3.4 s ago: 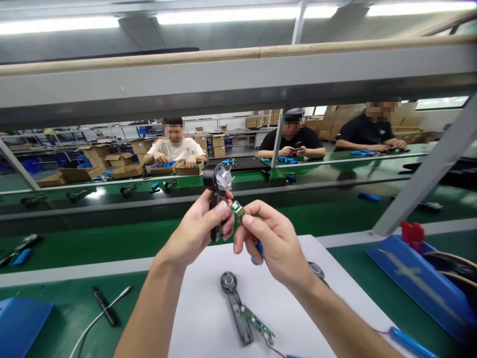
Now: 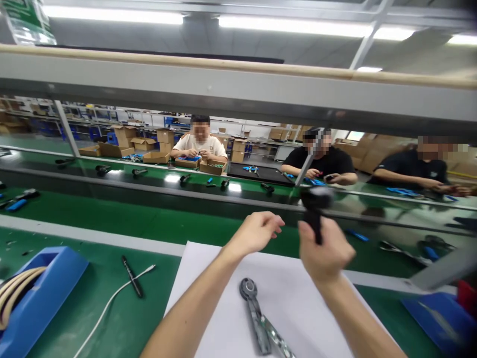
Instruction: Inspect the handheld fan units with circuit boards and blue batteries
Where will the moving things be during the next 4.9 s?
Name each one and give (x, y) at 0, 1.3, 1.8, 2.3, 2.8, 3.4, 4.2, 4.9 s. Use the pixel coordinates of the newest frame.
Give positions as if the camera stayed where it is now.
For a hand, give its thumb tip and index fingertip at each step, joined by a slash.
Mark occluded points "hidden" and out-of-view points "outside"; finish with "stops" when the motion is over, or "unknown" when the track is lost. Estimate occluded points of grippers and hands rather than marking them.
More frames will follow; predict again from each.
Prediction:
handheld fan unit with circuit board and blue battery: (316, 211) (267, 226) (250, 234) (237, 233) (218, 230) stops
handheld fan unit with circuit board and blue battery: (401, 252) (401, 252) (401, 252) (380, 251) (350, 241) (273, 216) (278, 231) (323, 225)
left hand: (279, 219)/(284, 227) (250, 223)/(247, 225) (225, 233)/(222, 230) (226, 222)/(222, 222) (250, 222)/(246, 224) (251, 199)/(261, 214) (268, 225)/(262, 225) (285, 222)/(284, 217)
right hand: (296, 218)/(300, 210) (262, 225)/(262, 222) (274, 232)/(276, 237) (347, 236)/(354, 238) unknown

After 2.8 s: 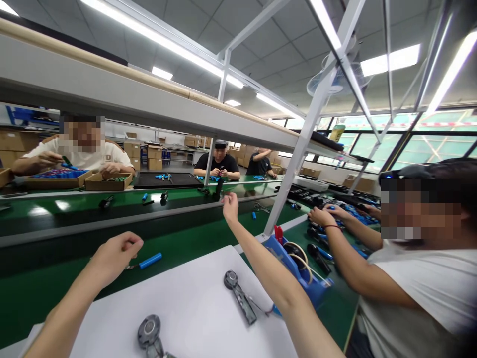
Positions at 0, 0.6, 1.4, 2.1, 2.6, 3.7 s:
handheld fan unit with circuit board and blue battery: (223, 227) (107, 248) (141, 255) (139, 248) (146, 247) (145, 244)
left hand: (144, 243)/(141, 246) (135, 217)/(148, 231) (158, 240)/(159, 240) (155, 238)/(165, 229) (155, 241)/(165, 229) (167, 235)/(168, 223)

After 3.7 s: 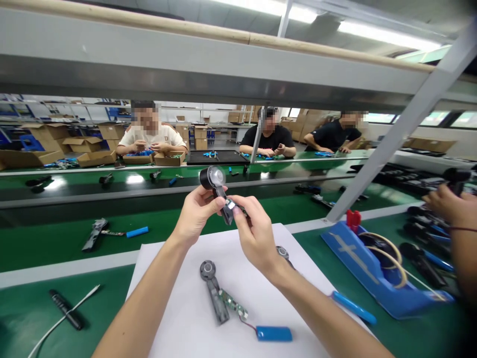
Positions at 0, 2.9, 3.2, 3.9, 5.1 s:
handheld fan unit with circuit board and blue battery: (219, 194) hidden hidden (210, 184) (215, 184)
left hand: (227, 198)/(224, 189) (177, 179)/(173, 180) (197, 180)/(200, 184) (217, 186)/(214, 183) (215, 188)/(222, 185)

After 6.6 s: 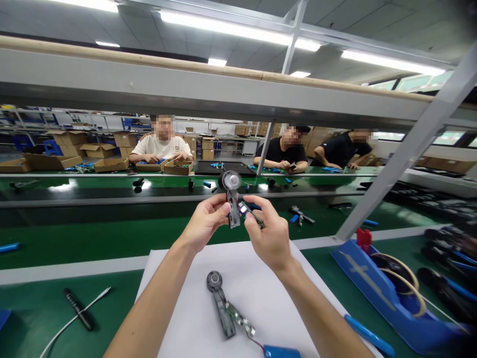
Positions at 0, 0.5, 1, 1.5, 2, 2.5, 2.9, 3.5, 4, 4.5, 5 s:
handheld fan unit with circuit board and blue battery: (233, 197) (227, 194) (227, 198) (233, 205) (204, 240) (151, 343) (138, 345) outside stops
handheld fan unit with circuit board and blue battery: hidden hidden hidden hidden (236, 216) (236, 216) (213, 210) (221, 185) (230, 199) (235, 222) (232, 226)
left hand: (234, 202)/(238, 198) (231, 200)/(235, 194) (234, 205)/(230, 196) (227, 198)/(219, 182) (198, 212)/(200, 208) (151, 290)/(154, 289) (135, 299)/(145, 290) (232, 199)/(221, 178) (235, 197)/(221, 208) (239, 214)/(226, 222) (221, 214)/(226, 218)
right hand: (249, 213)/(243, 199) (237, 214)/(238, 207) (228, 221)/(235, 207) (232, 218)/(239, 223) (188, 289)/(190, 267) (199, 283)/(200, 280) (213, 210)/(217, 209) (222, 173)/(227, 175) (217, 233)/(210, 236) (237, 230)/(228, 248) (239, 232)/(229, 250)

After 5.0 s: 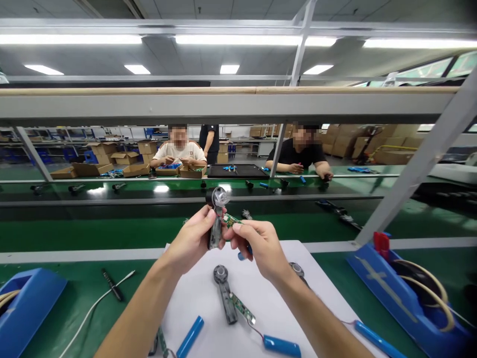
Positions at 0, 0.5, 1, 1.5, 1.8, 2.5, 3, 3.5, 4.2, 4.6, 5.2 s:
handheld fan unit with circuit board and blue battery: (218, 213) (214, 209) (212, 210) (212, 211) (211, 210) (205, 211) (205, 209) (207, 213) (187, 201) (179, 199) (162, 197)
left hand: (219, 209)/(225, 213) (219, 209)/(225, 206) (218, 208)/(224, 205) (218, 208)/(226, 205) (216, 206)/(225, 205) (214, 220)/(218, 209) (213, 205)/(220, 205) (216, 210)/(222, 211) (206, 205)/(199, 199) (204, 203)/(200, 198) (192, 203)/(189, 193)
right hand: (235, 224)/(226, 239) (233, 222)/(225, 236) (230, 221)/(223, 234) (231, 221)/(225, 236) (229, 220)/(224, 235) (225, 222)/(221, 236) (226, 221)/(223, 233) (229, 222)/(228, 235) (225, 245)/(226, 235) (220, 216)/(217, 203) (194, 210)/(184, 192)

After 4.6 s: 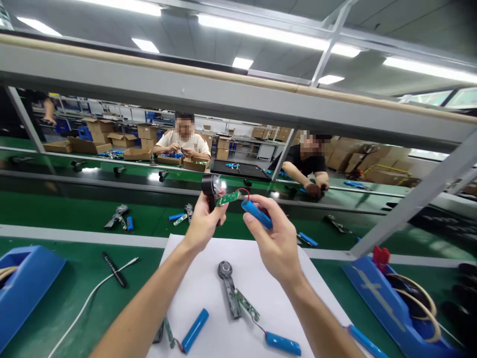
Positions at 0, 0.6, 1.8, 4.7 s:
handheld fan unit with circuit board and blue battery: (213, 193) (205, 189) (315, 169) (303, 79)
handheld fan unit with circuit board and blue battery: (186, 213) (186, 213) (155, 214) (202, 198)
left hand: (231, 200)/(222, 194) (224, 199)/(216, 187) (178, 211)/(165, 210) unknown
right hand: (250, 216)/(247, 202) (221, 206)/(213, 186) (324, 181)/(337, 140) (213, 237)/(198, 234)

